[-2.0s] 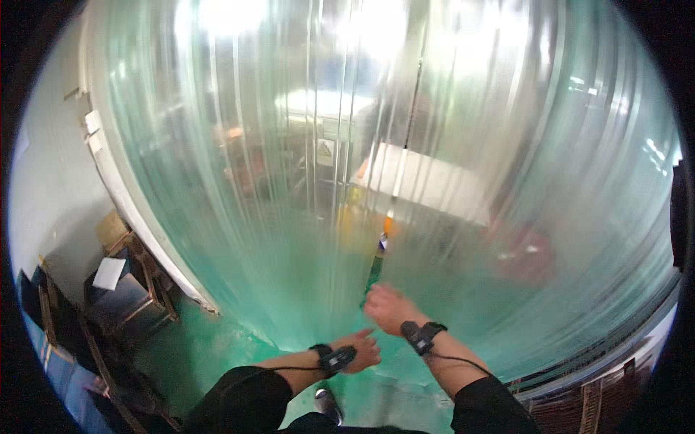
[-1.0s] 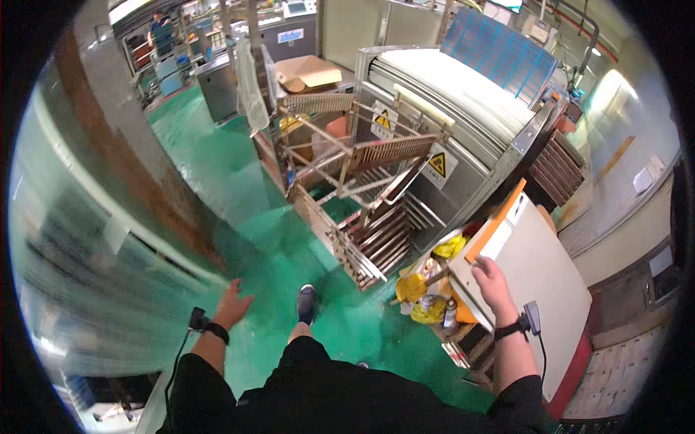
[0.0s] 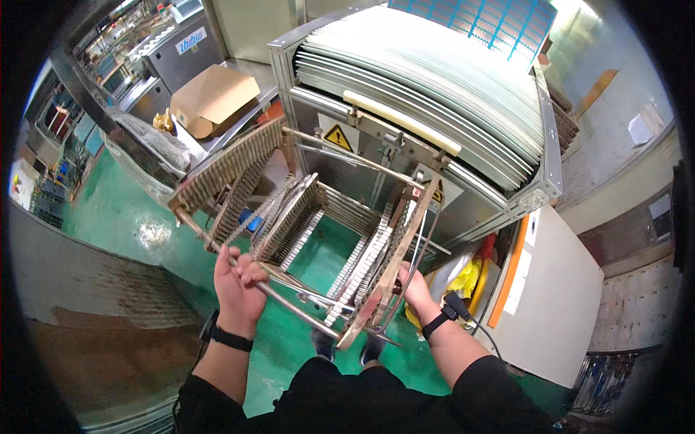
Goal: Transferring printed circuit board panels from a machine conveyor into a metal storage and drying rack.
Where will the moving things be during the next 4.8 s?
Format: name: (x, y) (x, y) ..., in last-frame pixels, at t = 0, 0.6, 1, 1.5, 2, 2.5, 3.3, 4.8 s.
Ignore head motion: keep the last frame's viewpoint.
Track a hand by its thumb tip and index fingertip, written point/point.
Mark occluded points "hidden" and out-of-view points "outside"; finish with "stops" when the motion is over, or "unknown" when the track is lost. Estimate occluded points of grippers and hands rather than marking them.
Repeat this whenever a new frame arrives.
slotted metal rack with red mark: (309, 217) (310, 223) (304, 226) (296, 260) (336, 286) (546, 423) (584, 430) (625, 332)
slotted metal rack: (326, 244) (320, 246) (320, 247) (322, 275) (393, 350) (533, 428) outside (578, 390)
left hand: (224, 248)/(234, 254) (231, 250)/(238, 250) (235, 257)/(241, 253) (181, 262)/(187, 255) (127, 295)/(147, 310) unknown
right hand: (400, 267)/(393, 265) (390, 267)/(388, 258) (394, 259)/(391, 247) (412, 325)/(408, 294) (461, 408)/(469, 379) outside unknown

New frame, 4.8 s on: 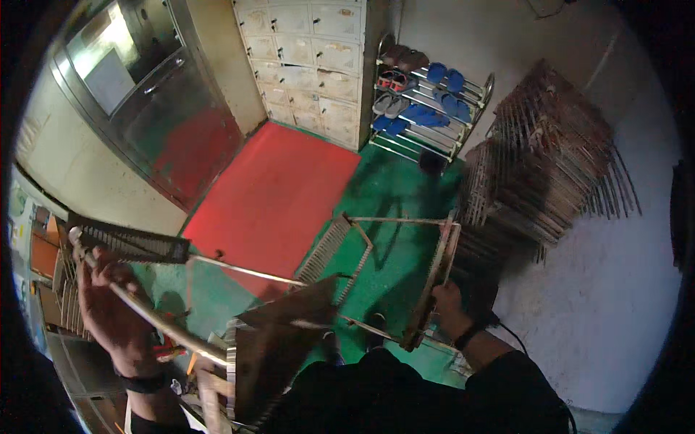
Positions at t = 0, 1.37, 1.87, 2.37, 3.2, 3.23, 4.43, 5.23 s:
slotted metal rack with red mark: (190, 309) (285, 166) (311, 148) (307, 88) (151, 180) (147, 183) (159, 241) (138, 255)
slotted metal rack: (386, 277) (619, 86) (589, 77) hidden hidden hidden hidden hidden
left hand: (85, 262)/(99, 243) (228, 172)/(232, 161) (278, 123)/(278, 124) (259, 121)/(265, 126) (104, 208)/(112, 208) (103, 207)/(111, 207) (212, 327)/(217, 335) (255, 301)/(263, 307)
right hand: (440, 292)/(438, 285) (651, 125)/(646, 124) (641, 128)/(648, 135) (412, 116)/(410, 107) (197, 108)/(195, 121) (192, 108)/(191, 121) (160, 234)/(151, 228) (112, 307)/(119, 309)

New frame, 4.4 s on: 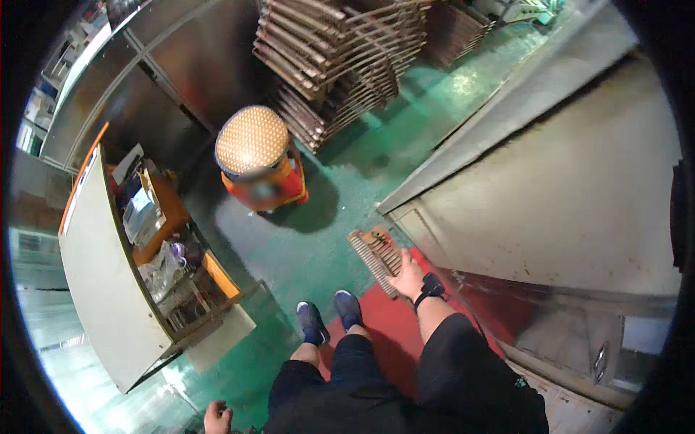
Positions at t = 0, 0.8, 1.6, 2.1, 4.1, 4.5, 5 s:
slotted metal rack with red mark: (382, 260) (365, 270) stops
wide slotted metal rack with handles: hidden hidden (62, 195) (62, 195) (74, 172) (67, 161) (56, 156)
left hand: (228, 411)/(223, 403) outside outside (140, 423)/(142, 420) (45, 233)/(47, 228) (71, 162)/(73, 156) (59, 154)/(59, 156)
right hand: (388, 278)/(407, 248) (188, 374)/(194, 376) (98, 379)/(103, 377) (103, 326)/(111, 328) (85, 192)/(88, 192) (78, 192)/(82, 193) (74, 191)/(75, 194)

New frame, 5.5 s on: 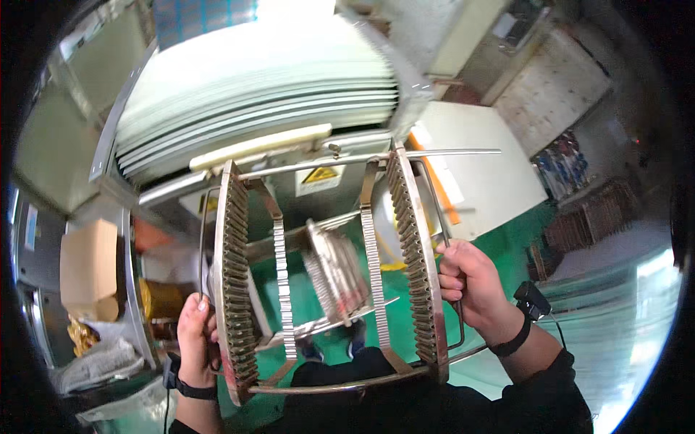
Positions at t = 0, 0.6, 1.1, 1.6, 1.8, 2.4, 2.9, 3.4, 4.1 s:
wide slotted metal rack with handles: (326, 271) (511, 235) (513, 182) (570, 192) (574, 180) (517, 131) (506, 125) (500, 115) (492, 122)
left hand: (202, 299)/(206, 307) (393, 278)/(398, 290) (507, 206)/(508, 224) (593, 246)/(588, 247) (595, 218)/(591, 217) (541, 133)/(537, 131) (528, 118)/(525, 116) (522, 116)/(517, 114) (536, 145)/(533, 144)
right hand: (449, 249)/(451, 254) (557, 209)/(555, 205) (555, 280)/(560, 275) (537, 321)/(538, 320) (571, 252)/(569, 251) (570, 284)/(569, 284) (564, 162)/(566, 164) (536, 144)/(538, 144) (458, 72)/(456, 73)

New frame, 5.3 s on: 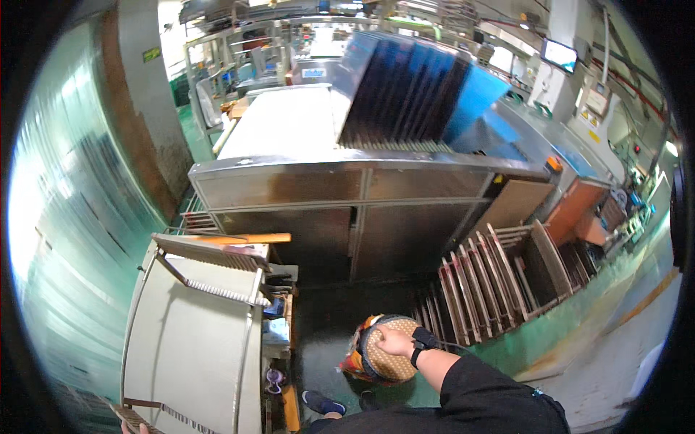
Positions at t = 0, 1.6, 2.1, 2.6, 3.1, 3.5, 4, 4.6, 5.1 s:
blue and copper circuit board panel: hidden (359, 90) (236, 140) (67, 284) (62, 305) (75, 289) (76, 294) (75, 284) (77, 287)
right hand: (378, 342)/(377, 326) (373, 89)/(377, 85) unknown

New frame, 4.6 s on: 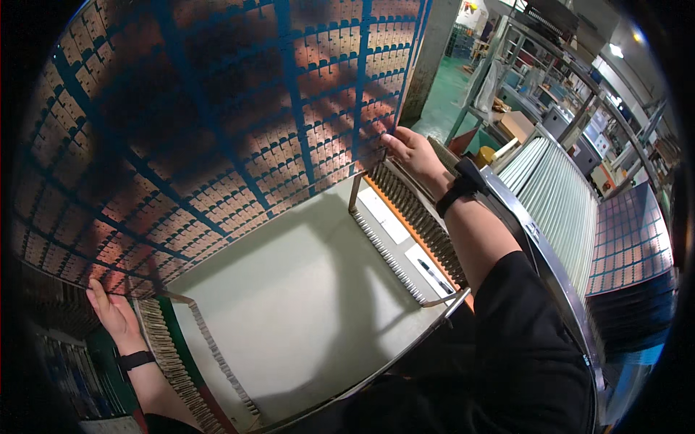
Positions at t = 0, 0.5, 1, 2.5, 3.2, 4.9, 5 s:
blue and copper circuit board panel: (223, 136) (223, 139) (221, 144) (230, 163) (216, 184) (190, 208) (190, 208)
left hand: (90, 279)/(92, 265) (89, 286)/(89, 271) (87, 294)/(85, 282) (97, 287)/(94, 277) (101, 283)/(99, 269) (90, 280)/(95, 263) (90, 280)/(95, 264)
right hand: (384, 137)/(381, 137) (373, 139)/(374, 143) (363, 133)/(364, 137) (383, 151)/(391, 150) (408, 138)/(408, 125) (418, 131)/(412, 125) (416, 132)/(411, 126)

